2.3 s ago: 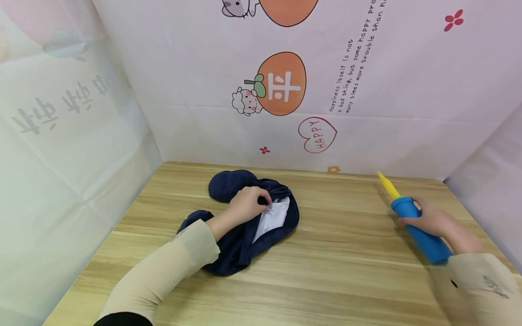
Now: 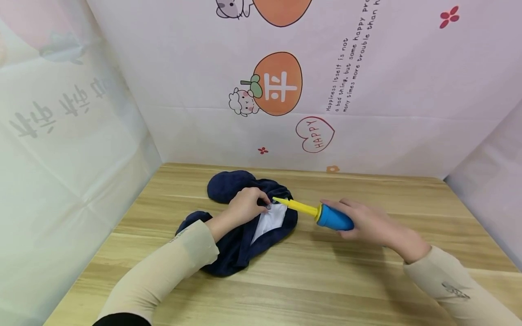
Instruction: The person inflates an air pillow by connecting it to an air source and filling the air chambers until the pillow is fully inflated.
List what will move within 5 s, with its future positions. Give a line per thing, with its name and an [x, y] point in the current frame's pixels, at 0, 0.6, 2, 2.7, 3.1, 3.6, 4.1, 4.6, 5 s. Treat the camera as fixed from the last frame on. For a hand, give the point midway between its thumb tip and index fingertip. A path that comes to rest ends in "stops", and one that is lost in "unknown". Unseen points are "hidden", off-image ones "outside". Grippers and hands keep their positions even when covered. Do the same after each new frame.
blue hand pump with yellow nozzle: [341, 219] [339, 221] [343, 211] [343, 205] [342, 205] [340, 210] [333, 212] [328, 210] [325, 210]
left hand: [275, 208] [274, 208] [275, 208] [274, 209] [273, 212] [272, 211] [268, 209] [263, 208] [260, 208]
right hand: [335, 217] [333, 220] [332, 211] [329, 205] [328, 207] [329, 213] [329, 213] [323, 213] [321, 213]

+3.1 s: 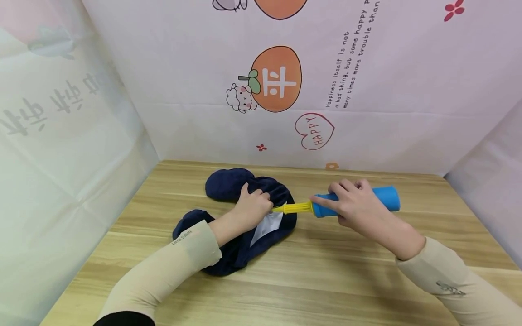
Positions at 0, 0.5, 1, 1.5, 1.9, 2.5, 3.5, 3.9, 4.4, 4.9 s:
navy U-shaped inflatable neck pillow: [245, 230] [244, 228] [241, 227] [238, 225] [238, 225] [234, 224] [229, 223] [226, 223] [222, 221] [222, 203]
blue hand pump with yellow nozzle: [343, 204] [340, 209] [333, 211] [328, 209] [325, 209] [321, 210] [313, 212] [309, 211] [304, 208] [303, 208]
left hand: [272, 210] [271, 210] [267, 208] [262, 207] [259, 206] [258, 206] [254, 204] [251, 204] [255, 197] [288, 198]
right hand: [328, 206] [328, 212] [329, 211] [322, 212] [320, 211] [317, 211] [310, 211] [307, 211] [302, 208] [301, 208]

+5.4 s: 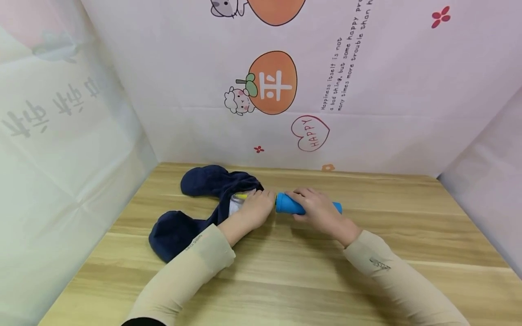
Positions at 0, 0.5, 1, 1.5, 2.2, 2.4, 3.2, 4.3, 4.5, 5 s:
blue hand pump with yellow nozzle: [295, 205] [298, 203] [320, 205] [313, 204] [294, 202] [304, 204] [315, 205] [314, 205] [324, 205] [317, 204]
right hand: [294, 205] [295, 204] [323, 208] [314, 205] [292, 205] [303, 206] [316, 206] [317, 208] [330, 208] [319, 207]

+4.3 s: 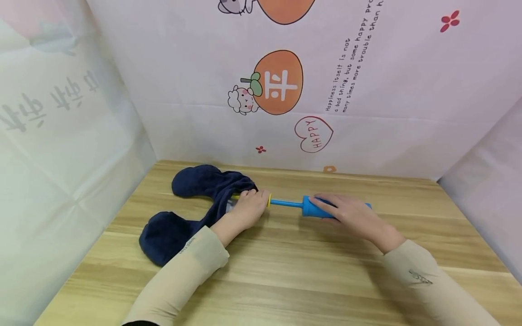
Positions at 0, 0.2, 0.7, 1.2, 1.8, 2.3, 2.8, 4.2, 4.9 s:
blue hand pump with yellow nozzle: [318, 207] [328, 207] [320, 206] [293, 205] [309, 206] [327, 210] [304, 206] [332, 210] [292, 203]
right hand: [321, 210] [334, 210] [323, 209] [290, 208] [311, 208] [334, 211] [301, 208] [338, 211] [290, 207]

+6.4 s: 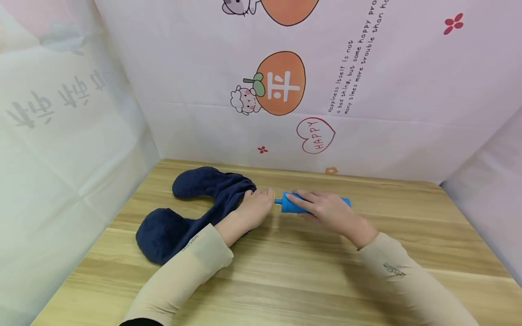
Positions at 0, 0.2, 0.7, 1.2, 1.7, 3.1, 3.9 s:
blue hand pump with yellow nozzle: [300, 203] [294, 206] [314, 208] [331, 209] [299, 207] [318, 211] [303, 211]
right hand: [297, 206] [293, 209] [315, 210] [336, 211] [297, 210] [320, 213] [302, 215]

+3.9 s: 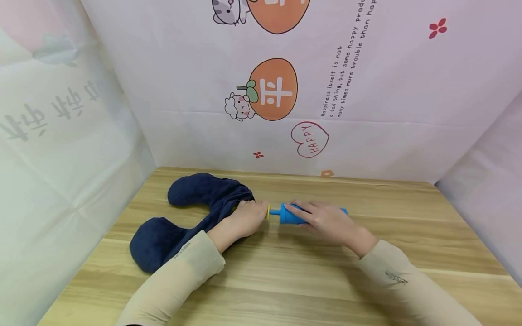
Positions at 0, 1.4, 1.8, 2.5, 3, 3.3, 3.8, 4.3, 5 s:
blue hand pump with yellow nozzle: [299, 214] [298, 214] [288, 213] [324, 218] [302, 215] [289, 212] [303, 214] [320, 214] [288, 209]
left hand: [269, 216] [267, 214] [267, 212] [264, 210] [265, 208] [267, 208] [262, 204] [264, 203] [267, 208]
right hand: [298, 218] [296, 217] [285, 217] [329, 220] [303, 216] [287, 214] [307, 216] [324, 215] [284, 212]

